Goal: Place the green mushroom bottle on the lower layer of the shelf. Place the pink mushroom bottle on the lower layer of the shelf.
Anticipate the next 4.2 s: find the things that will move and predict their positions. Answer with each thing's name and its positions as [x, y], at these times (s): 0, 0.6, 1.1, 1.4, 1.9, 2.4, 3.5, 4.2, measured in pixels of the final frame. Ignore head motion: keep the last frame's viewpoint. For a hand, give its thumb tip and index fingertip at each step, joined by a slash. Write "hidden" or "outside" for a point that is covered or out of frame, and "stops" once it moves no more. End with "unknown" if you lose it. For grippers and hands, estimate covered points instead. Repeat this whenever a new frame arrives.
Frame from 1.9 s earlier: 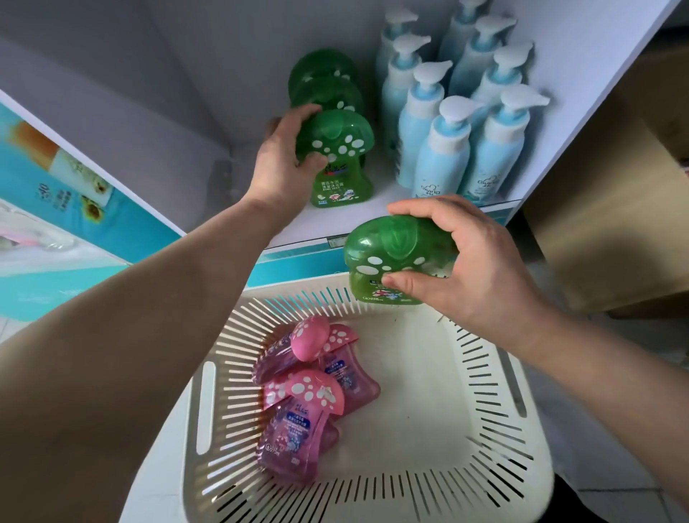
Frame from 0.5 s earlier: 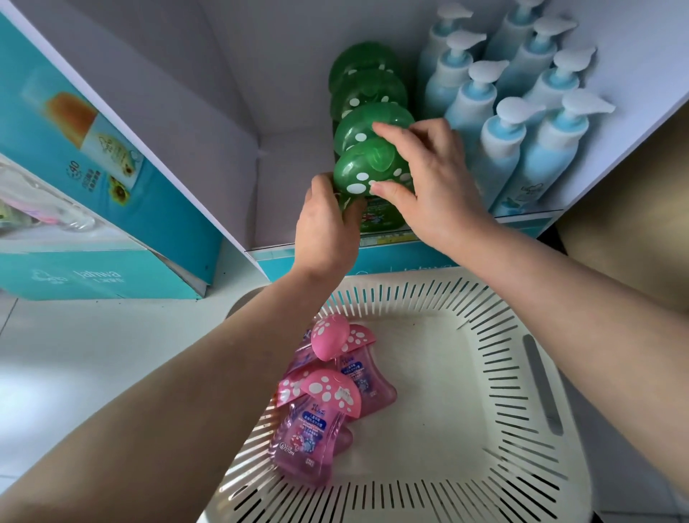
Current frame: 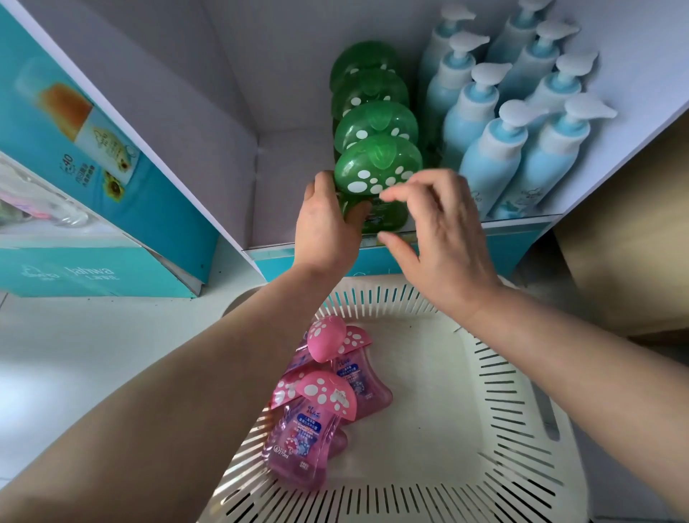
pink mushroom bottle: [317, 345] [317, 345] [317, 345] [317, 345] [317, 345] [316, 343] [422, 360] [426, 293]
pink mushroom bottle: [309, 428] [309, 428] [309, 428] [309, 428] [309, 428] [309, 428] [343, 452] [308, 260]
left hand: [361, 202]/[342, 187] [363, 199]/[345, 183] [354, 213]/[347, 176] [354, 215]/[349, 180] [330, 244]/[331, 210] [323, 347]/[310, 335] [343, 463]/[356, 405] [326, 279]/[283, 207]
right hand: [384, 236]/[391, 193] [389, 250]/[389, 203] [390, 237]/[391, 191] [396, 239]/[391, 194] [397, 272]/[386, 247] [372, 330]/[357, 330] [421, 379]/[420, 329] [413, 313]/[409, 226]

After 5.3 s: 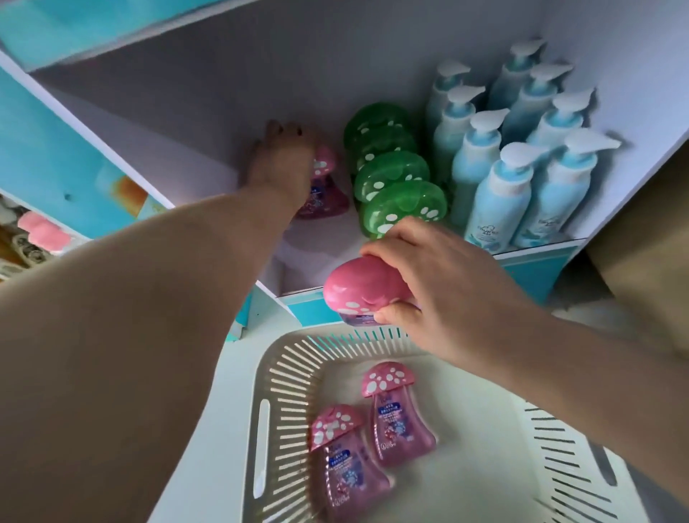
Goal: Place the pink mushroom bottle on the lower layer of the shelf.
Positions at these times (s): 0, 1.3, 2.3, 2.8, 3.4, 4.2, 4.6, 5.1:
pink mushroom bottle: [364, 291] [319, 203] [325, 186] [318, 173] stops
pink mushroom bottle: [320, 181] [304, 143] stops
pink mushroom bottle: [346, 460] [346, 460] [346, 460] [346, 460] [338, 466] [352, 455] [313, 315] [319, 222]
pink mushroom bottle: [395, 413] [395, 413] [395, 413] [395, 413] [404, 438] [425, 423] [409, 441] [399, 351]
left hand: [294, 165]/[302, 143] [299, 208]/[283, 170] [295, 186]/[297, 144] [341, 368]/[353, 359] [335, 412]/[339, 399] [353, 434]/[352, 396] [309, 300]/[285, 229] [298, 227]/[292, 170]
right hand: [374, 316]/[365, 254] [411, 270]/[404, 190] [416, 261]/[405, 192] [416, 373]/[397, 362] [395, 416]/[389, 377] [430, 440]/[410, 380] [414, 444]/[387, 357] [397, 360]/[392, 290]

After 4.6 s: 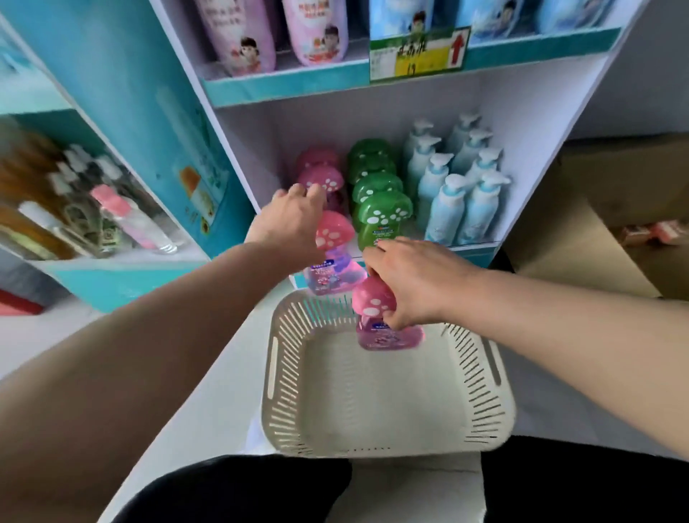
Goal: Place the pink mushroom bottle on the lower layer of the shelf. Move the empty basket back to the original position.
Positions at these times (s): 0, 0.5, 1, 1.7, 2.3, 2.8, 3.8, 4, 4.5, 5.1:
pink mushroom bottle: [332, 253] [327, 213] [330, 212] [323, 197] stops
pink mushroom bottle: [381, 316] [378, 279] [365, 265] [334, 225] [322, 230] [325, 230] [318, 230] stops
white slotted plastic basket: [385, 377] [385, 377] [385, 377] [385, 377] [385, 377] [385, 377] [385, 377] [385, 377] [357, 373] [204, 364]
left hand: [326, 250]/[316, 206] [312, 214]/[312, 175] [304, 213]/[315, 189] [308, 225]/[318, 190] [299, 231]/[303, 198] [297, 231]/[305, 187] [311, 314]/[319, 287] [296, 364]/[290, 332] [258, 386]/[248, 379] [88, 375]/[44, 376]
right hand: [384, 321]/[373, 273] [377, 284]/[377, 246] [365, 270]/[360, 230] [351, 248]/[350, 181] [388, 246]/[375, 226] [393, 256]/[381, 242] [445, 329]/[434, 307] [479, 374]/[462, 344] [437, 368]/[448, 326] [268, 320]/[283, 291]

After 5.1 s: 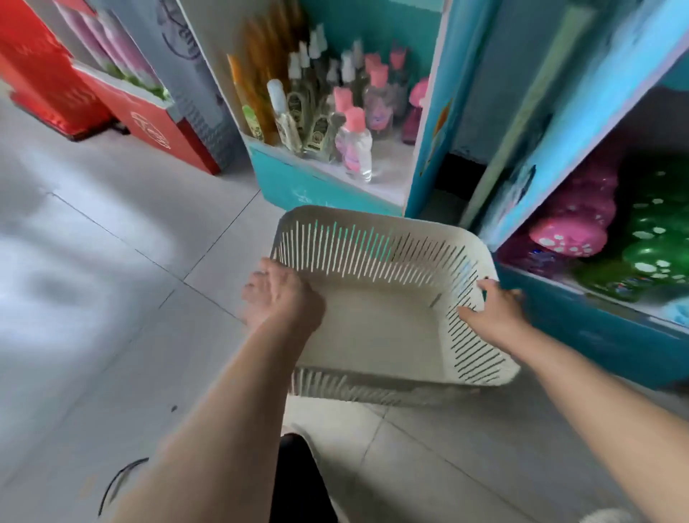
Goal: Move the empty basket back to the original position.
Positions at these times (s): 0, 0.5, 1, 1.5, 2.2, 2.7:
white slotted plastic basket: [379, 315] [351, 307] outside outside outside outside
left hand: [305, 287]/[269, 267] [231, 344]/[186, 328] outside unknown
right hand: [457, 308]/[477, 283] [439, 278]/[448, 246] outside unknown

